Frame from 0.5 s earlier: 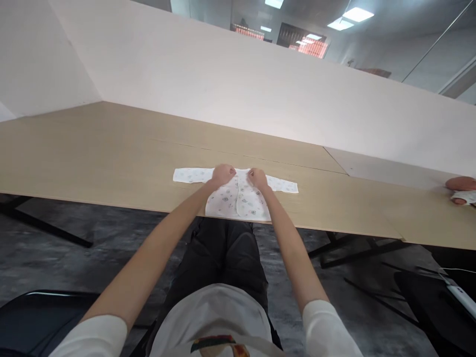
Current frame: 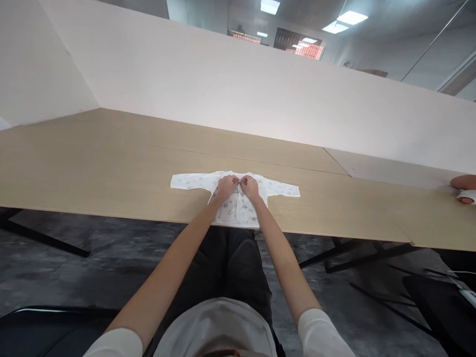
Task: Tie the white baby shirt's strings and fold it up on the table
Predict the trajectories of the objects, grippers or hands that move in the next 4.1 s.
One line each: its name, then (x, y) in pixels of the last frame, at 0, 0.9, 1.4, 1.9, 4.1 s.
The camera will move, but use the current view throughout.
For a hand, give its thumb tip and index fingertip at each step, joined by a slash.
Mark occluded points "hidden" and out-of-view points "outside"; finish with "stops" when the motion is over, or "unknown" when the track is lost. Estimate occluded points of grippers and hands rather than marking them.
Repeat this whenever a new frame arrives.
left hand: (238, 181)/(240, 182) (239, 182)/(242, 182) (238, 189)/(240, 190) (239, 187)/(240, 189) (239, 191)/(243, 189)

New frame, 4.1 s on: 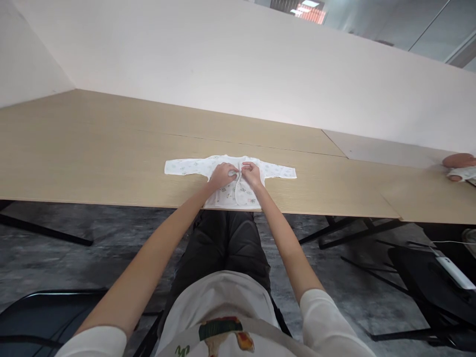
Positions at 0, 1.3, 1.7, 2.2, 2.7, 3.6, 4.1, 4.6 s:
left hand: (236, 176)/(239, 174) (233, 184)/(239, 185) (227, 173)/(232, 172) (234, 165)/(237, 164) (235, 164)/(238, 163) (235, 165)/(237, 164) (236, 166)/(238, 161) (231, 168)/(236, 162)
right hand: (242, 171)/(242, 165) (235, 184)/(236, 183) (245, 180)/(248, 174) (241, 167)/(239, 168) (242, 167)/(239, 165) (240, 167)/(238, 166) (238, 166)/(237, 167) (242, 167)/(238, 166)

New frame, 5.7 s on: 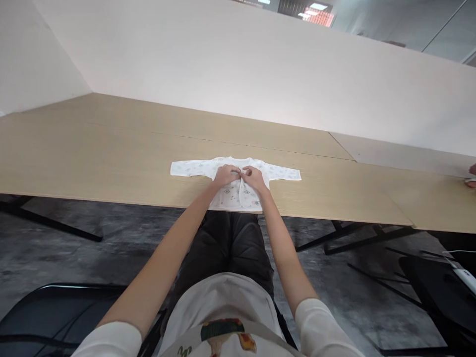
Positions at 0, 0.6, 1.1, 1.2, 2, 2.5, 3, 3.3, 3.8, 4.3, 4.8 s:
white patterned baby shirt: (239, 184) (239, 184) (239, 184) (239, 184) (239, 185) (239, 184) (239, 185) (239, 185) (239, 185) (239, 184) (241, 146)
left hand: (239, 176)/(242, 174) (241, 175)/(243, 174) (241, 174)/(241, 172) (240, 174)/(241, 172) (238, 175)/(241, 174) (236, 185)/(241, 188) (240, 186)/(242, 187) (238, 185)/(242, 185) (237, 187)/(239, 188) (204, 162)/(202, 159) (200, 116)/(195, 113)
right hand: (242, 174)/(242, 170) (244, 174)/(242, 170) (247, 174)/(244, 168) (246, 175)/(243, 168) (247, 177)/(241, 176) (241, 185)/(239, 181) (247, 186)/(242, 180) (247, 187)/(240, 180) (244, 188)/(240, 188) (269, 164)/(267, 163) (290, 133)/(291, 135)

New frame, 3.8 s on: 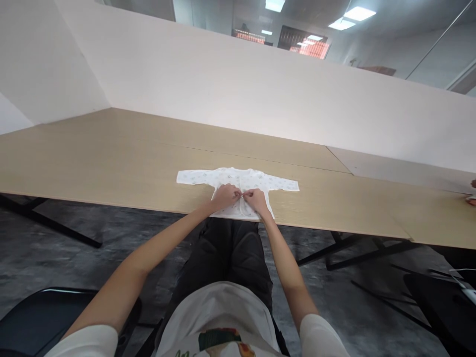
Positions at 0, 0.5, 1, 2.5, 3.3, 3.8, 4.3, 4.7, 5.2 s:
white patterned baby shirt: (240, 193) (240, 193) (244, 157) (243, 186) (242, 185) (241, 186) (245, 185) (244, 185) (246, 179)
left hand: (238, 195)/(241, 197) (208, 172)/(207, 168) (208, 131)/(203, 128) (189, 183)/(190, 176) (187, 178)/(184, 172) (220, 172)/(221, 165) (230, 191)/(235, 189) (216, 197)/(220, 199) (219, 166)/(221, 166)
right hand: (245, 197)/(242, 197) (269, 174)/(268, 174) (288, 147)/(290, 149) (307, 187)/(303, 187) (241, 179)/(237, 171) (212, 268)/(205, 267) (243, 243)/(236, 240) (271, 206)/(263, 201) (276, 176)/(272, 175)

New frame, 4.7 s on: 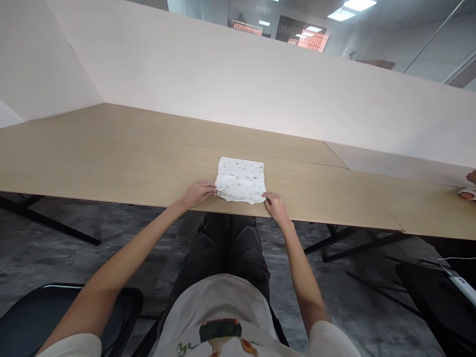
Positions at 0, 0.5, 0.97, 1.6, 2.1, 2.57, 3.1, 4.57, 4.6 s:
white patterned baby shirt: (241, 180) (243, 175) (243, 180) (242, 183) (242, 183) (241, 182) (244, 165) (238, 189) (238, 189)
left hand: (214, 192)/(217, 195) (216, 162)/(218, 161) (223, 170)/(224, 171) (222, 172)/(222, 172) (222, 172)/(222, 172) (221, 172)/(222, 172) (220, 149)/(219, 151) unknown
right hand: (268, 201)/(260, 196) (273, 171)/(269, 170) (265, 176)/(263, 173) (264, 176)/(263, 175) (265, 176)/(263, 176) (264, 176)/(263, 175) (274, 152)/(273, 156) (289, 175)/(287, 166) (288, 174)/(286, 164)

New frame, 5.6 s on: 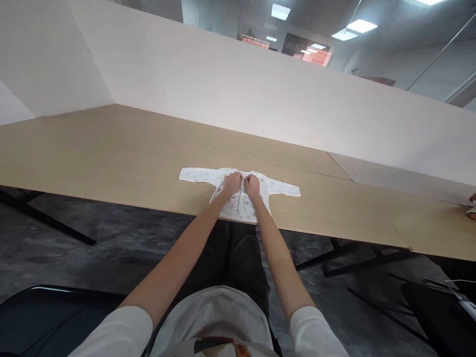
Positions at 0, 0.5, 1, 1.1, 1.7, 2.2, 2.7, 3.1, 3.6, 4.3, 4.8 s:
left hand: (241, 178)/(242, 179) (243, 179)/(244, 181) (242, 186)/(242, 187) (242, 186)/(243, 187) (241, 186)/(244, 186) (245, 187)/(245, 186) (242, 195)/(240, 197) (240, 196)/(241, 198) (241, 195)/(241, 196) (239, 194)/(241, 197) (238, 193)/(242, 195)
right hand: (247, 180)/(244, 181) (248, 179)/(245, 176) (249, 177)/(248, 174) (247, 181)/(246, 179) (248, 186)/(247, 182) (246, 185)/(247, 181) (249, 186)/(248, 181) (245, 198)/(243, 195) (245, 199)/(245, 195) (240, 196)/(242, 193) (250, 197)/(249, 191)

